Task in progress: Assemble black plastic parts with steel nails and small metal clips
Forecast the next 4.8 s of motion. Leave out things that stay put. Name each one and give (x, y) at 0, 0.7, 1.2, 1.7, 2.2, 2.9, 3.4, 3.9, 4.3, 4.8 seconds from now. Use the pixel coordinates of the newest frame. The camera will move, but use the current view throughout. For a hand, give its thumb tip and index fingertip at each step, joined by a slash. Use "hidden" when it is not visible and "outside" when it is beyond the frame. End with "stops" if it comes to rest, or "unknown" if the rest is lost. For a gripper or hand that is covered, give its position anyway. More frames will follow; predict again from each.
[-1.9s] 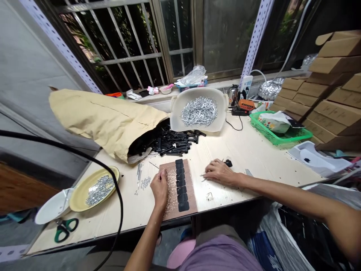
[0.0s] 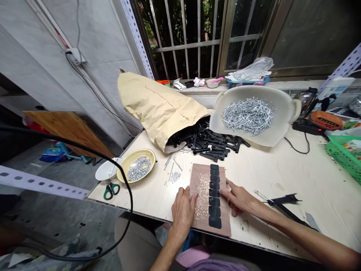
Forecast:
black plastic forked part: hidden hidden hidden (210, 155) (203, 153) (216, 153) (225, 164) (226, 169) (226, 172) (228, 176)
left hand: (194, 193)/(191, 190) (198, 190)/(196, 189) (189, 193)/(186, 185) (186, 190)/(185, 182) (179, 173)/(180, 170) (191, 161)/(191, 159) (203, 158)/(199, 157) (202, 160)/(199, 158) (199, 161)/(198, 164) (202, 166)/(201, 167)
right hand: (222, 187)/(224, 180) (224, 189)/(225, 181) (216, 160)/(216, 159) (206, 159)/(207, 157) (200, 157)/(199, 156) (211, 151)/(206, 150) (211, 161)/(204, 158) (209, 165)/(202, 161) (208, 168)/(201, 164) (210, 170)/(208, 171)

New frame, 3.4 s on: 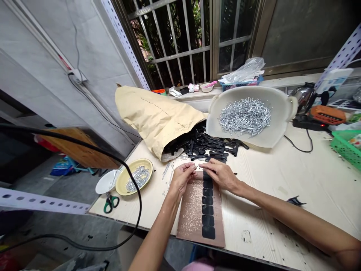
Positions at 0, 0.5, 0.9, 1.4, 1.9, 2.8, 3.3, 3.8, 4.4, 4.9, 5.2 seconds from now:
black plastic forked part: (220, 171) (219, 183) (219, 188) (220, 189) (220, 189) (221, 192) (219, 192) (226, 195) (238, 183) (240, 198) (240, 198)
left hand: (197, 166)/(194, 165) (195, 169)/(193, 167) (192, 170)/(193, 172) (196, 175)/(196, 176) (196, 177)/(195, 180) (197, 179)/(196, 181) (199, 178)/(197, 182) (197, 175)/(200, 180) (190, 181)/(195, 189) (189, 181)/(195, 189) (189, 181)/(195, 184)
right hand: (206, 169)/(199, 165) (204, 173)/(197, 169) (203, 176)/(196, 172) (205, 179)/(204, 178) (204, 179)/(205, 181) (204, 181)/(204, 182) (202, 181)/(205, 186) (207, 181)/(206, 181) (216, 185)/(216, 188) (218, 199)/(219, 204) (215, 194)/(216, 198)

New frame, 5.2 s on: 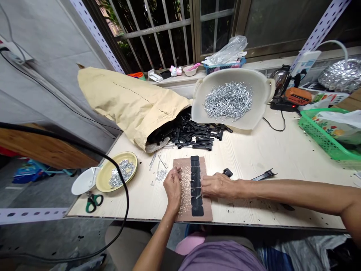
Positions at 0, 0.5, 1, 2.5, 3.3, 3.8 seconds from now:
black plastic forked part: (221, 178) (219, 175) (240, 174) stops
black plastic forked part: hidden hidden hidden (209, 150) (201, 162) (203, 165)
left hand: (175, 169)/(182, 172) (175, 169)/(182, 170) (177, 169)/(183, 171) (159, 164)/(162, 166) (169, 159)/(172, 161) (173, 163)/(175, 163)
right hand: (202, 177)/(203, 181) (202, 179)/(205, 184) (214, 166)/(216, 167) (198, 149)/(191, 147) (183, 163)/(177, 161) (182, 166)/(178, 162)

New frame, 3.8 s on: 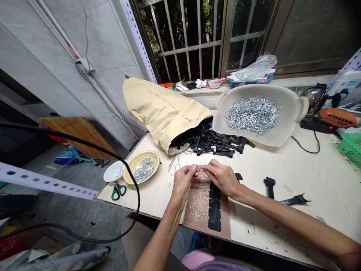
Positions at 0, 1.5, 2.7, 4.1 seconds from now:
black plastic forked part: (227, 174) (231, 179) (250, 175) (256, 188)
right hand: (205, 171)/(200, 167) (209, 173)/(208, 174) (226, 172)/(225, 173) (227, 189)/(228, 192)

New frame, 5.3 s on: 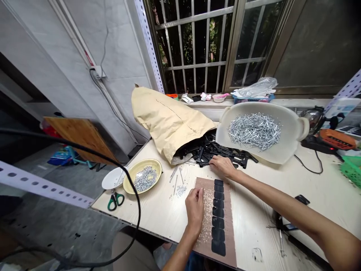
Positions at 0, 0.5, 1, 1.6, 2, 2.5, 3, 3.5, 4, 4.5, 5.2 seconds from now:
black plastic forked part: hidden hidden hidden (219, 167) (224, 172) (228, 189) (218, 192) (222, 193) (241, 184) (261, 186) (269, 194)
black plastic forked part: hidden (207, 155) (178, 167) stops
left hand: (202, 189)/(205, 192) (203, 187)/(205, 190) (209, 181)/(207, 174) (172, 193)/(175, 190) (183, 191)/(185, 191) (187, 188)/(188, 189) (192, 183)/(191, 184) (192, 182)/(191, 183) (197, 185)/(196, 186) (211, 173)/(214, 174) (221, 169)/(221, 172)
right hand: (212, 165)/(212, 165) (211, 151)/(211, 149) (215, 155)/(213, 146) (215, 167)/(214, 169) (216, 170)/(211, 166) (213, 187)/(207, 183) (202, 189)/(193, 182) (204, 188)/(196, 182) (231, 179)/(224, 174) (245, 178)/(239, 175) (254, 189)/(244, 181)

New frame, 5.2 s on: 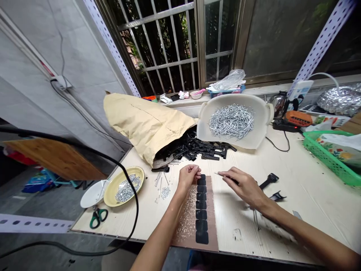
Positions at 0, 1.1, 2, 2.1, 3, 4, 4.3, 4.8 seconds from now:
black plastic forked part: (238, 181) (213, 201) (218, 199) (215, 201) (228, 191) (232, 209) (231, 198) (230, 206)
left hand: (199, 166)/(200, 168) (182, 197)/(182, 197) (185, 198)/(186, 196) (185, 198)/(186, 196) (190, 196)/(189, 187) (186, 194)/(186, 191) stops
right hand: (225, 179)/(218, 174) (193, 200)/(191, 199) (194, 199)/(195, 199) (193, 199)/(195, 200) (205, 188)/(205, 188) (210, 200)/(214, 206) (211, 200)/(214, 203) (209, 205)/(210, 209)

